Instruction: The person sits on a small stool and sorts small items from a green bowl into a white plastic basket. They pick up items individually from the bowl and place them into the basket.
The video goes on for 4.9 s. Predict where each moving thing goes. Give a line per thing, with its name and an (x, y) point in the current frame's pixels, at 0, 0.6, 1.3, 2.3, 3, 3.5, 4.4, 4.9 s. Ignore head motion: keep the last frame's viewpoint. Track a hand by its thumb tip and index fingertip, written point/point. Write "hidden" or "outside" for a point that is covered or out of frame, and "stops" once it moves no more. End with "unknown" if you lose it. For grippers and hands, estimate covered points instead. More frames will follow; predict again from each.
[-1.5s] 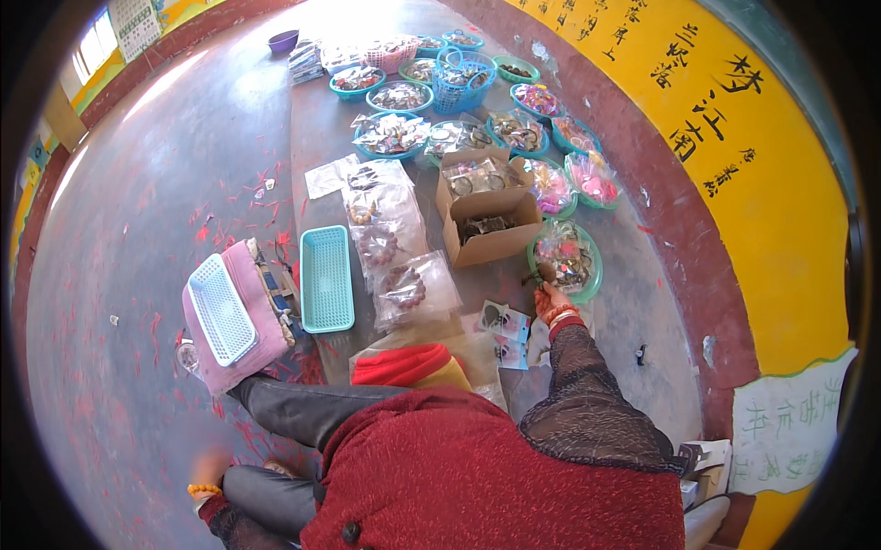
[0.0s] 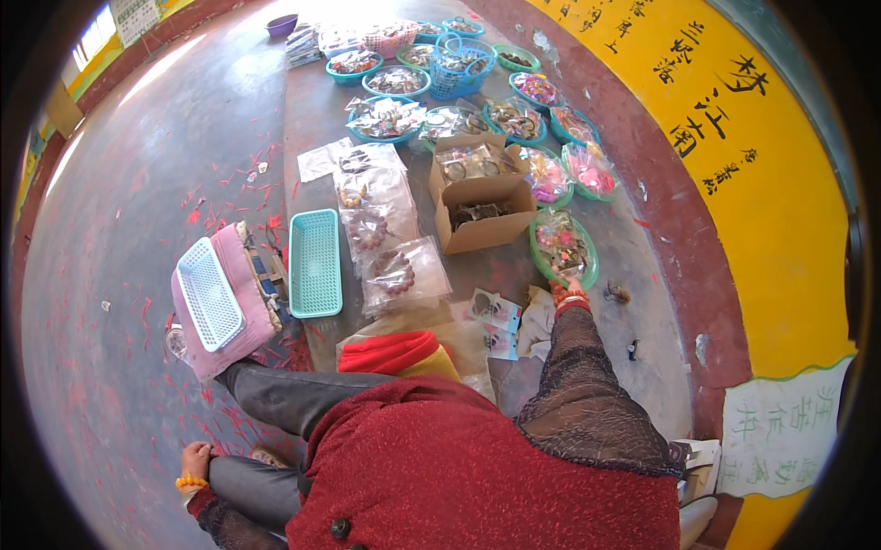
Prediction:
round green plastic bowl: (563, 249) (568, 156) (251, 439) (266, 455) (261, 444) stops
left hand: (207, 445)/(211, 447) (211, 451)/(213, 453) (199, 470)/(193, 465) (242, 496)/(244, 502) (211, 414)/(207, 404) (193, 426)/(193, 409) (211, 417)/(210, 397) (209, 415)/(210, 397)
right hand: (564, 275)/(557, 279) (583, 198)/(579, 199) (284, 393)/(284, 398) (256, 396)/(257, 385) (243, 384)/(247, 371) (207, 377)/(212, 383) (202, 378)/(202, 383) (202, 370)/(199, 375)

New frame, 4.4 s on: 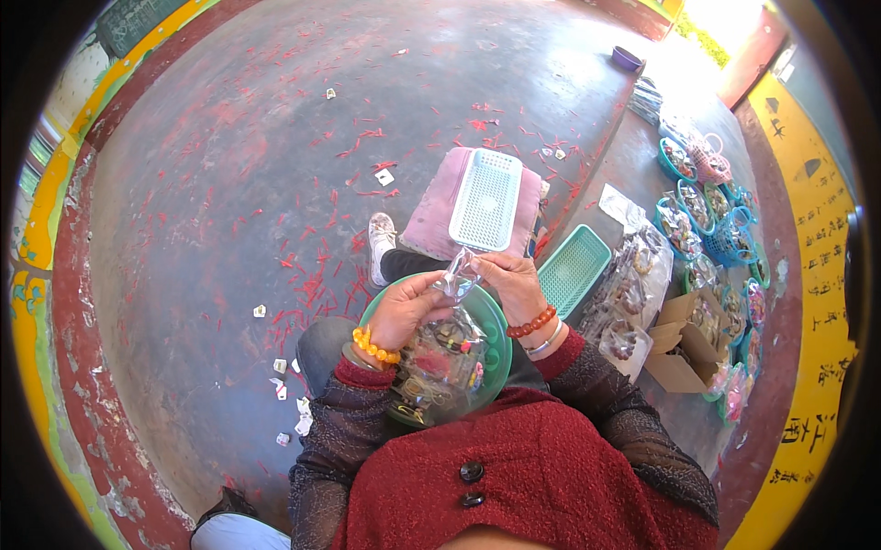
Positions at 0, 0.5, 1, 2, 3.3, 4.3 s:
clear packet with pale accessory: (458, 274) (458, 276) (456, 273) (431, 250) (487, 178) (487, 178)
left hand: (439, 291)/(452, 276) (439, 287)/(452, 276) (433, 277)/(446, 274) (408, 268)/(421, 261) (359, 259)/(375, 251) (345, 254)/(364, 245)
right hand: (480, 263)/(470, 263) (484, 256)/(473, 255) (481, 254)/(472, 252) (436, 289)/(433, 285) (503, 236)/(494, 235) (445, 309)/(447, 301)

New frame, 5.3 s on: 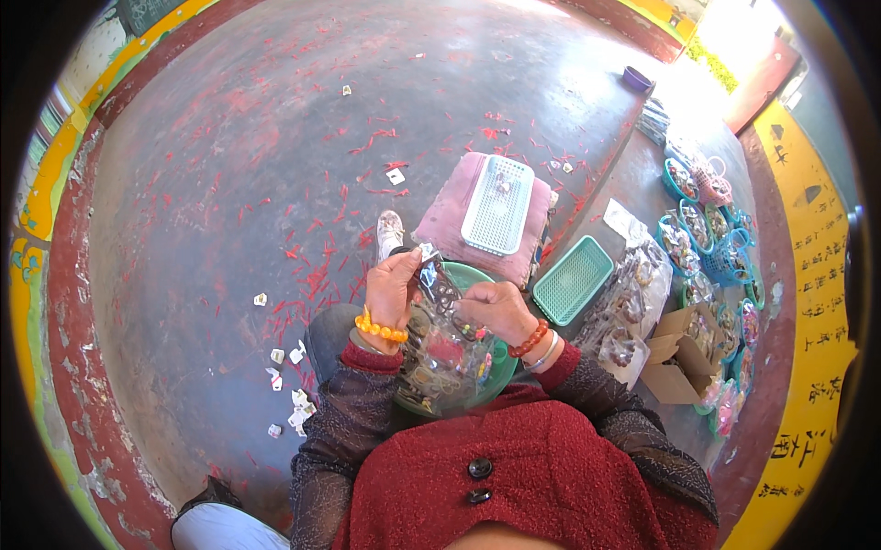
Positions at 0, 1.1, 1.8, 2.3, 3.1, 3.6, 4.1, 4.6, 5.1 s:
clear packet with black accessory: (436, 283) (429, 287) (505, 209) (506, 193) (494, 186) stops
clear packet with pink accessory: (445, 349) (445, 349) (445, 349) (445, 349) (445, 349) (450, 350) (454, 291) (440, 284) (443, 280)
left hand: (411, 251)/(424, 258) (411, 250)/(419, 253) (393, 249)/(407, 248) (406, 249)/(423, 250) (327, 246)/(356, 246) (353, 244)/(378, 247) (439, 269)/(456, 272) (421, 257)/(439, 262) (427, 256)/(449, 265)
right hand: (459, 306)/(463, 313) (454, 293)/(460, 293) (514, 216)/(515, 219) (506, 207)/(505, 211) (474, 333)/(478, 314) (461, 367)/(466, 345) (473, 301)/(463, 306) (458, 313)/(463, 316) (469, 302)/(470, 294)

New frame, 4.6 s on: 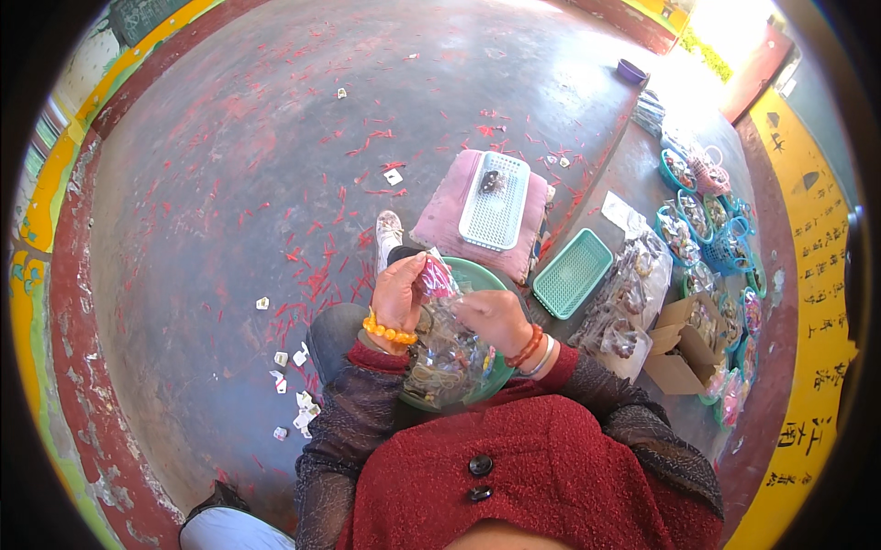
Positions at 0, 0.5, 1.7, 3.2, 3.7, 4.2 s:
clear packet with pink accessory: (438, 279) (440, 276) (471, 263) (511, 182) stops
left hand: (418, 254)/(436, 258) (424, 253)/(446, 261) (463, 288)/(473, 281) (420, 258)/(431, 256) (427, 259)/(439, 255) (381, 248)/(397, 242)
right hand: (457, 307)/(462, 311) (468, 297)/(468, 288) (491, 250)/(485, 249) (522, 193)/(521, 194) (522, 196)/(521, 197) (531, 278)/(523, 266)

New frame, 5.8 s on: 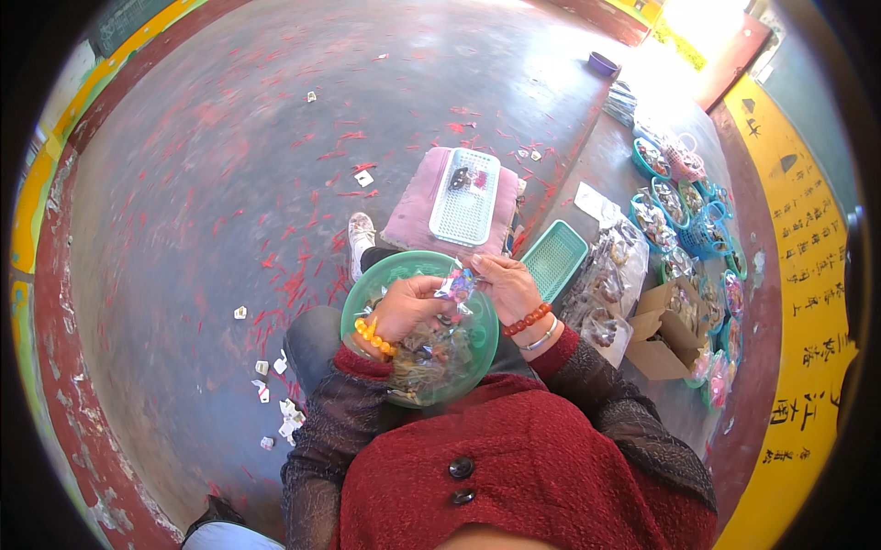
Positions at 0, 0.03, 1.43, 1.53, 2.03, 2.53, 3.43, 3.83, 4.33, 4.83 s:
clear packet with multicolored accessory: (457, 285) (459, 283) (456, 278) (457, 277) (428, 252) (424, 283) (469, 177) (447, 183) (461, 175) (461, 175)
left hand: (454, 303)/(462, 293) (453, 302)/(462, 292) (449, 297)/(452, 302) (448, 296)/(452, 300) (425, 271)/(433, 267) (403, 259)/(419, 265) (391, 256)/(412, 259) (390, 259)/(410, 260) (349, 249)/(371, 244) (375, 252)/(396, 249)
right hand: (482, 258)/(469, 259) (483, 257)/(470, 257) (477, 247)/(469, 249) (479, 245)/(471, 248) (450, 269)/(442, 264) (443, 294)/(440, 295) (474, 177)/(473, 184) (461, 179)/(459, 180) (491, 264)/(485, 257) (451, 315)/(455, 288)

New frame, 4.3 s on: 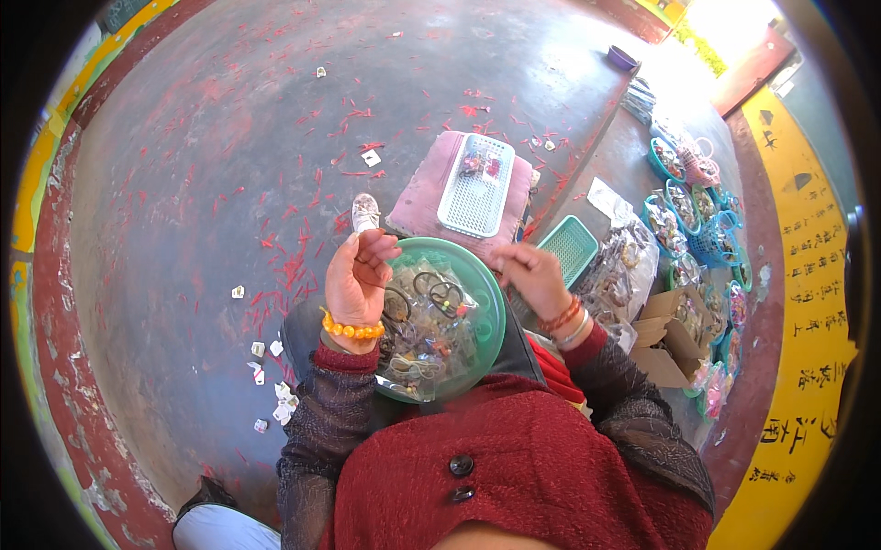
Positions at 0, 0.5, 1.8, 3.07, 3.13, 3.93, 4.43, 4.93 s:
packet with black hair tie and red bead: (447, 297) (444, 297) (428, 276) (430, 279) (430, 277) (470, 193) stops
left hand: (352, 238)/(375, 233) (379, 244)/(402, 241) (413, 254)/(422, 254) (411, 253)/(424, 257) (412, 254)/(425, 256) (390, 245)/(409, 240) (377, 242)/(397, 235) (359, 242)/(383, 232)
right hand: (502, 261)/(495, 254) (455, 312)/(461, 283) (452, 293)/(458, 295) (453, 283)/(453, 277) (455, 280)/(454, 276) (472, 209)/(474, 210) (484, 191)/(484, 189) (449, 320)/(443, 286)

